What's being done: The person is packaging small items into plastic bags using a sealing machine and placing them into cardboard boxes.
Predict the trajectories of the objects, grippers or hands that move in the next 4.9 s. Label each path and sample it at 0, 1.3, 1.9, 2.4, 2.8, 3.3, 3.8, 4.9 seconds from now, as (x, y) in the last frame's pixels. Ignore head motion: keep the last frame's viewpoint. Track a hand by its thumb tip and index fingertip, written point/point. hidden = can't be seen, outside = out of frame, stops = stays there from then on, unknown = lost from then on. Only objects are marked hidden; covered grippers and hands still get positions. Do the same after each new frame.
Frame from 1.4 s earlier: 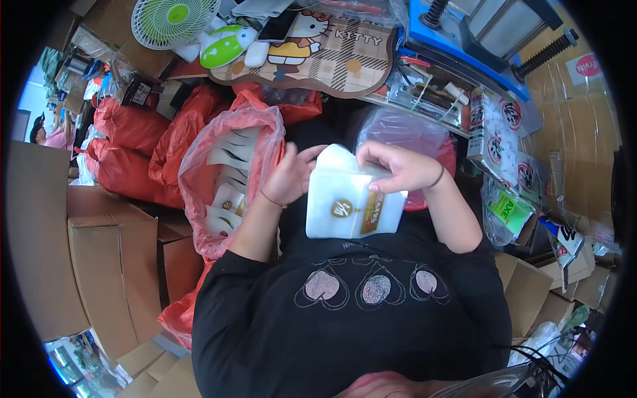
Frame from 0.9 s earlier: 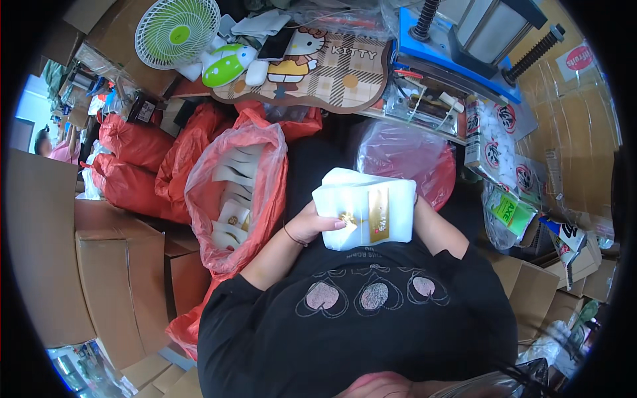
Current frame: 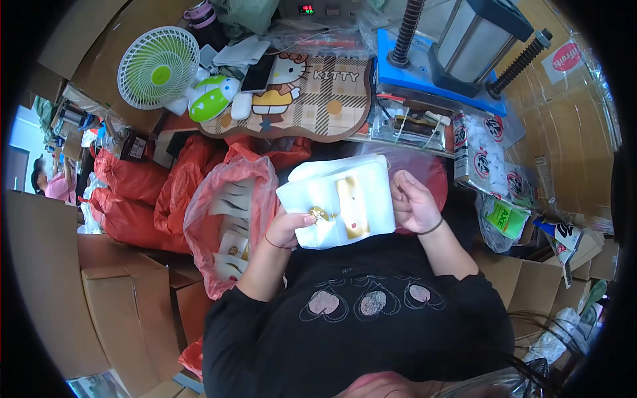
stack of white pouches with gold labels: (338, 204) (339, 209) (313, 153) (329, 59) (320, 57) stops
left hand: (311, 218)/(322, 187) (319, 232)/(322, 183) (292, 171)/(286, 124) (315, 61)/(306, 46) (296, 84)/(269, 52) (231, 252)/(229, 244) (234, 215)/(236, 201) (250, 252)/(261, 218)
right hand: (402, 178)/(402, 184) (433, 159)/(429, 161) (454, 171)/(451, 174) (390, 223)/(393, 224) (385, 219)/(388, 218) (376, 221)/(380, 219) (375, 223)/(377, 220) (517, 218)/(521, 210)

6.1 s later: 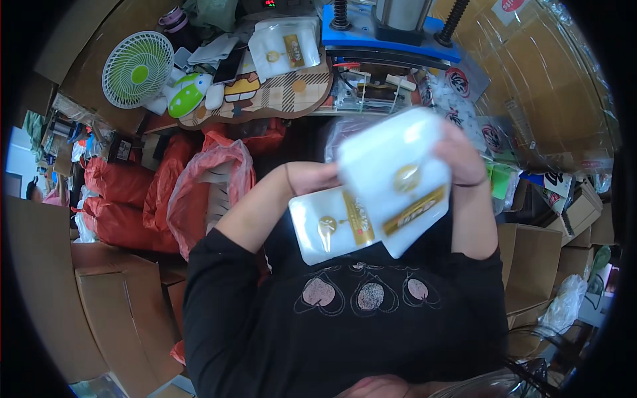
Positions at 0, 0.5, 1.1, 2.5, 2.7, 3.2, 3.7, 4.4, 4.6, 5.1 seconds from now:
second stack of white pouches with gold labels: (383, 189) (338, 222) (368, 222) (291, 65) (292, 55) (292, 62) (296, 69) stops
translucent pouch with gold label: hidden hidden hidden hidden hidden hidden hidden (305, 104) (313, 102) (393, 158)
left hand: (354, 172)/(367, 189) (335, 214)/(357, 191) (324, 233)/(347, 197) (282, 76)/(268, 62) (283, 65)/(272, 51) (300, 73)/(294, 49) (304, 78)/(299, 55) (299, 118)/(306, 104) (305, 120)/(309, 111) (378, 161)/(380, 165)
right hand: (428, 148)/(402, 123) (375, 204)/(356, 184) (376, 214)/(352, 198) (494, 180)/(496, 177) (492, 184)/(493, 178) (479, 174)/(482, 157) (481, 347)/(525, 341) (495, 347)/(539, 339) (491, 308)/(516, 323) (447, 111)/(446, 102)

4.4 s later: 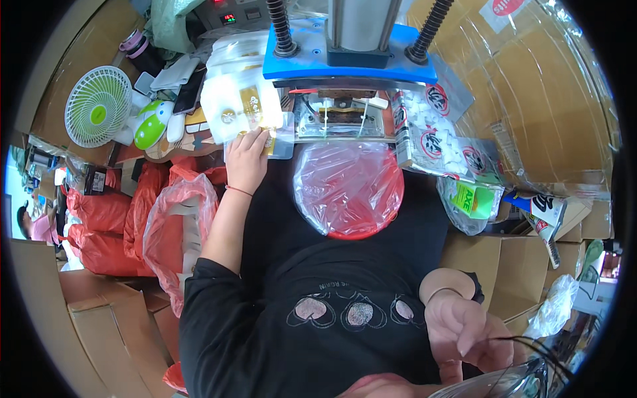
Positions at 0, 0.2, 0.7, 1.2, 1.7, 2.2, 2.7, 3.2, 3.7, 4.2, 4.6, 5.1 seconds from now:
translucent pouch with gold label: (261, 137) (268, 136) (357, 193) (358, 193) (354, 193) (346, 151) (347, 151) hidden hidden hidden hidden hidden
translucent pouch with gold label: hidden hidden hidden hidden hidden hidden (299, 145) (360, 193) (347, 149) (346, 150) hidden hidden
translucent pouch with gold label: hidden hidden hidden hidden hidden hidden hidden hidden hidden (274, 142) (355, 178) (348, 156)
white plastic spout: hidden hidden hidden hidden hidden (430, 135) (386, 154) (371, 156) hidden hidden hidden hidden
white plastic spout: hidden hidden hidden hidden hidden hidden hidden hidden hidden (408, 147) (350, 136) (348, 110)
left hand: (260, 149)/(265, 133) (264, 153)/(268, 141) (343, 193)/(346, 196) (348, 200)/(346, 202) (354, 200)/(362, 193) (333, 144)/(333, 134) (285, 157)/(288, 157) (344, 190)/(352, 193) (345, 148)/(348, 140) (260, 153)/(263, 145) (336, 181)/(340, 184) (348, 154)/(353, 145)
right hand: outside (450, 364)/(473, 383) (422, 127)/(420, 117) (374, 154)/(375, 155) (430, 144)/(432, 127) (428, 140)/(429, 130) (388, 159)/(388, 152) (373, 152)/(371, 149) (422, 137)/(421, 125) (404, 153)/(405, 143) (362, 135)/(358, 132) (425, 142)/(420, 124)

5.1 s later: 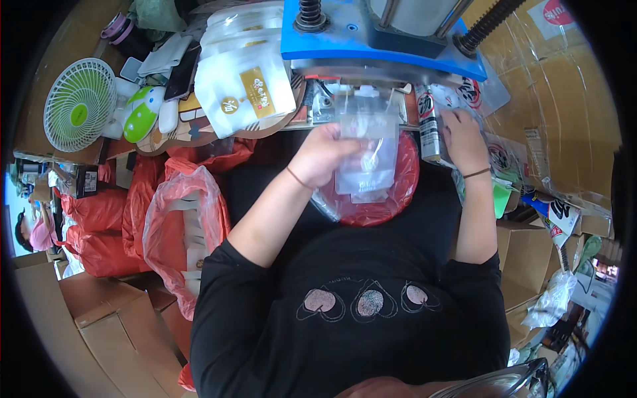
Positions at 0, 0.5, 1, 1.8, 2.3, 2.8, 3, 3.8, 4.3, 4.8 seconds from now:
translucent pouch with gold label: (367, 145) (363, 188) (363, 188) (363, 188) (363, 188) hidden hidden hidden hidden hidden
translucent pouch with gold label: hidden (275, 133) (374, 180) (379, 135) (379, 135) hidden hidden hidden hidden hidden
translucent pouch with gold label: hidden hidden hidden (251, 103) (343, 147) (378, 179) (366, 141) (364, 142) hidden hidden
translucent pouch with gold label: hidden hidden hidden hidden hidden hidden hidden (310, 155) (325, 168) (343, 183)
white plastic spout: (366, 93) hidden hidden (363, 206) (363, 206) hidden hidden hidden hidden hidden
white plastic spout: hidden (457, 124) (384, 138) hidden hidden hidden hidden hidden hidden hidden
white plastic spout: hidden hidden hidden (453, 159) (401, 139) (388, 127) (367, 89) hidden hidden hidden
left hand: (369, 145)/(374, 134) (276, 143)/(274, 120) (362, 177)/(367, 179) (284, 116)/(255, 87) (341, 162)/(336, 162) (378, 184)/(386, 180) (368, 146)/(374, 136) (321, 188)/(311, 181) (314, 163)/(299, 142) (344, 203)/(354, 171)
right hand: (447, 130)/(443, 111) (464, 132)/(461, 116) (386, 134)/(386, 128) (446, 168)/(447, 152) (408, 145)/(401, 131) (442, 121)/(439, 112) (448, 127)/(450, 124) (460, 126)/(460, 123) (365, 208)/(371, 201) (366, 197)/(365, 195)

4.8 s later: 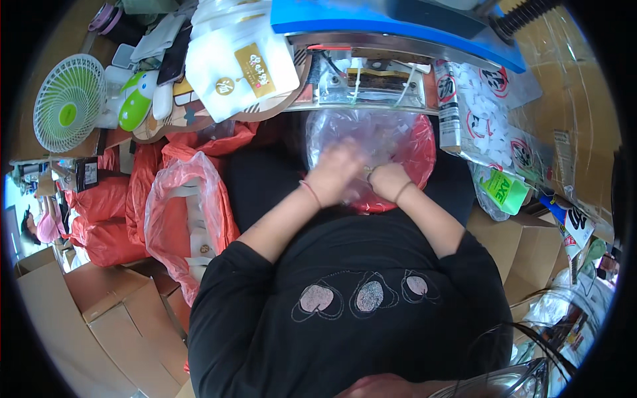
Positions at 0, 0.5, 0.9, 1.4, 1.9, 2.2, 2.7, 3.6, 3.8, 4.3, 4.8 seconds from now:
translucent pouch with gold label: (354, 168) (378, 192) (382, 172) (400, 202) (385, 126) (387, 127) (387, 127) hidden hidden hidden hidden
white plastic spout: hidden hidden (443, 162) (422, 163) hidden hidden hidden hidden hidden hidden hidden
left hand: (354, 188)/(366, 155) (376, 200)/(375, 198) (369, 182)/(375, 183) (395, 205)/(401, 202) (383, 128)/(393, 117) (329, 173)/(325, 166) (309, 115)/(303, 120) (328, 66)/(322, 65) (333, 62)/(326, 60) (315, 72)/(306, 65) (259, 166)/(243, 158)
right hand: (377, 181)/(377, 178) (395, 187)/(395, 179) (441, 167)/(437, 148) (426, 159)/(420, 146) (472, 133)/(475, 120) (482, 133)/(483, 123) (494, 139)/(493, 134) (521, 163)/(518, 159) (513, 155)/(510, 148) (502, 139)/(500, 136) (494, 133)/(491, 127)

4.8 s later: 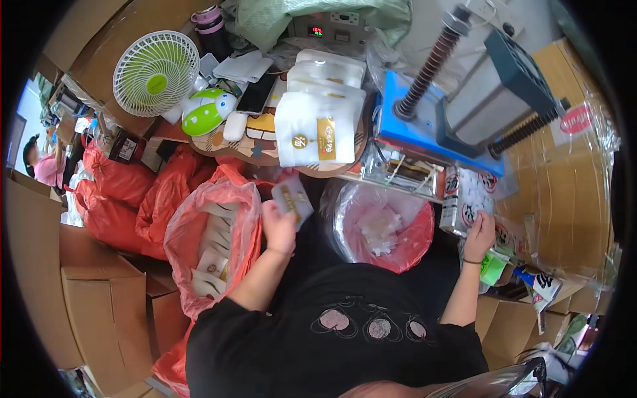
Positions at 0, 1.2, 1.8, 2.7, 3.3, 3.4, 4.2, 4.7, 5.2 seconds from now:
translucent pouch with gold label: (292, 200) (315, 129) (310, 121) (315, 145) (321, 161) (321, 180) (389, 245) (401, 259) (404, 259)
white plastic spout: hidden hidden hidden hidden (431, 238) (433, 241) (412, 216) (420, 238) (418, 234)
left hand: (292, 213)/(281, 203) (326, 125)/(315, 101) (310, 153)/(327, 139) (330, 164)/(332, 140) (341, 199)/(340, 154) (328, 197)/(334, 173) (387, 243)/(387, 244) (399, 252)/(401, 261) (400, 256)/(401, 261)
right hand: (480, 217)/(479, 213) (477, 217)/(477, 213) (477, 219)/(476, 216) (454, 221)/(458, 212) (424, 244)/(435, 233) (426, 247)/(436, 238) (414, 221)/(416, 214) (424, 234)/(426, 233) (423, 236)/(420, 227)

